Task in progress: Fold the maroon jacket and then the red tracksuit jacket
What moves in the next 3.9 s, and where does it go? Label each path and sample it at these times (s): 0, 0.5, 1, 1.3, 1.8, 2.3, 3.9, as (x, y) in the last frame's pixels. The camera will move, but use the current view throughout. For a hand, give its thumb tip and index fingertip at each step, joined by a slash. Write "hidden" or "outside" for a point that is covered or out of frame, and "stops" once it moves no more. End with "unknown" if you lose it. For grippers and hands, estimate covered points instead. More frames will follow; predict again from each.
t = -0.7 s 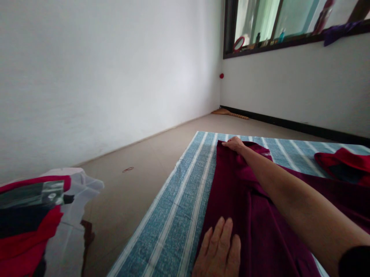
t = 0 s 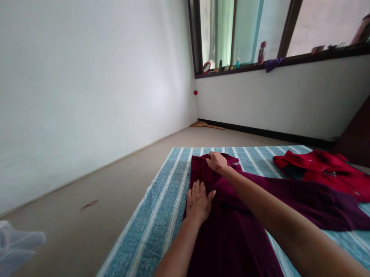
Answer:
maroon jacket: (227, 215) (227, 203) (224, 201) (223, 201) (222, 203) (224, 201) (221, 205)
left hand: (213, 192)/(203, 183) (209, 167)/(202, 162) (199, 165)/(201, 164) (195, 167)/(195, 160) (185, 166)/(188, 158) (207, 168)/(203, 160) (189, 164)/(188, 165)
right hand: (207, 158)/(209, 158) (263, 183)/(268, 186) (261, 194)/(272, 200) (260, 196)/(270, 204) (261, 195)/(271, 204) (261, 194)/(270, 202) (266, 187)/(272, 197)

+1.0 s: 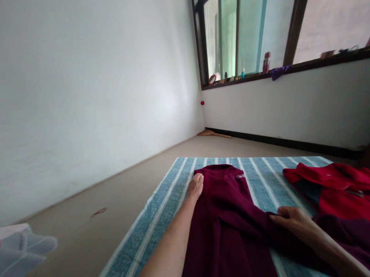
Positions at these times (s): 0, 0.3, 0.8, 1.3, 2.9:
left hand: (201, 176)/(205, 175) (198, 178)/(198, 171) (187, 177)/(190, 168) (209, 179)/(206, 171) (192, 175)/(191, 176)
right hand: (268, 214)/(282, 223) (268, 216)/(281, 227) (269, 215)/(281, 227) (269, 214)/(280, 225) (273, 206)/(283, 218)

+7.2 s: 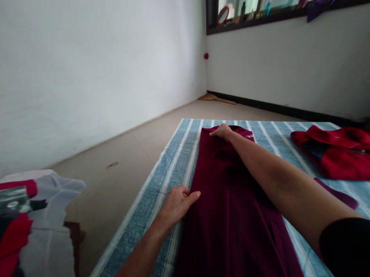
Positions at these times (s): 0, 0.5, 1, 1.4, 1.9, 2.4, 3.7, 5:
maroon jacket: (232, 196) (230, 194) (230, 192) (229, 189) (229, 187) (228, 187) (231, 181) (235, 178)
left hand: (200, 192)/(193, 199) (192, 199)/(190, 206) (215, 187)/(214, 175) (221, 185)/(211, 169) (212, 157)/(209, 150) (216, 155)/(206, 149) (203, 146)/(204, 141) (214, 141)/(208, 135)

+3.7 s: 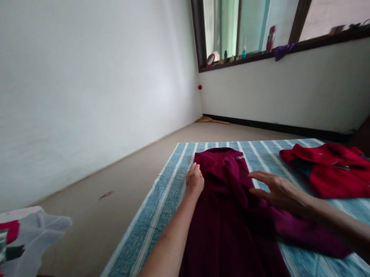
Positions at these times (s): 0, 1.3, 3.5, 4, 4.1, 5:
maroon jacket: (227, 209) (230, 205) (226, 200) (225, 197) (224, 197) (232, 241)
left hand: (198, 171)/(200, 166) (209, 165)/(203, 159) (214, 159)/(211, 164) (213, 158)/(210, 153) (212, 156)/(209, 151) (234, 211)/(224, 191)
right hand: (251, 189)/(246, 179) (321, 235)/(313, 241) (209, 245)/(209, 217) (208, 235)/(215, 197) (209, 235)/(215, 197) (217, 231)/(220, 201)

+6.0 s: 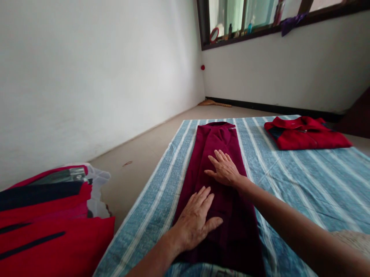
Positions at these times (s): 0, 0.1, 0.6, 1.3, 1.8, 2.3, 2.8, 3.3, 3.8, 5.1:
maroon jacket: (216, 178) (216, 178) (217, 180) (217, 178) (217, 177) (218, 177) (218, 177) (217, 176) (216, 177) (216, 166)
left hand: (221, 222)/(216, 195) (219, 223)/(214, 197) (200, 210)/(199, 197) (197, 201)/(193, 191) (193, 205)/(191, 196) (204, 245)/(214, 208) (200, 220)/(213, 209) (211, 242)/(213, 207) (210, 244)/(209, 203) (228, 185)/(227, 169)
right hand: (205, 172)/(209, 157) (205, 181)/(207, 164) (211, 188)/(212, 175) (207, 219)/(205, 195) (206, 240)/(201, 203) (235, 238)/(231, 217) (238, 235)/(232, 228) (217, 237)/(210, 208) unknown

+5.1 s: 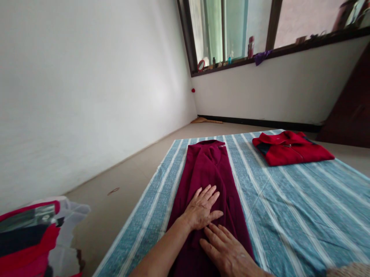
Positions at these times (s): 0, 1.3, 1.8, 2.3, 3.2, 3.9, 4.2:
right hand: (205, 268)/(198, 244) (203, 255)/(201, 241) stops

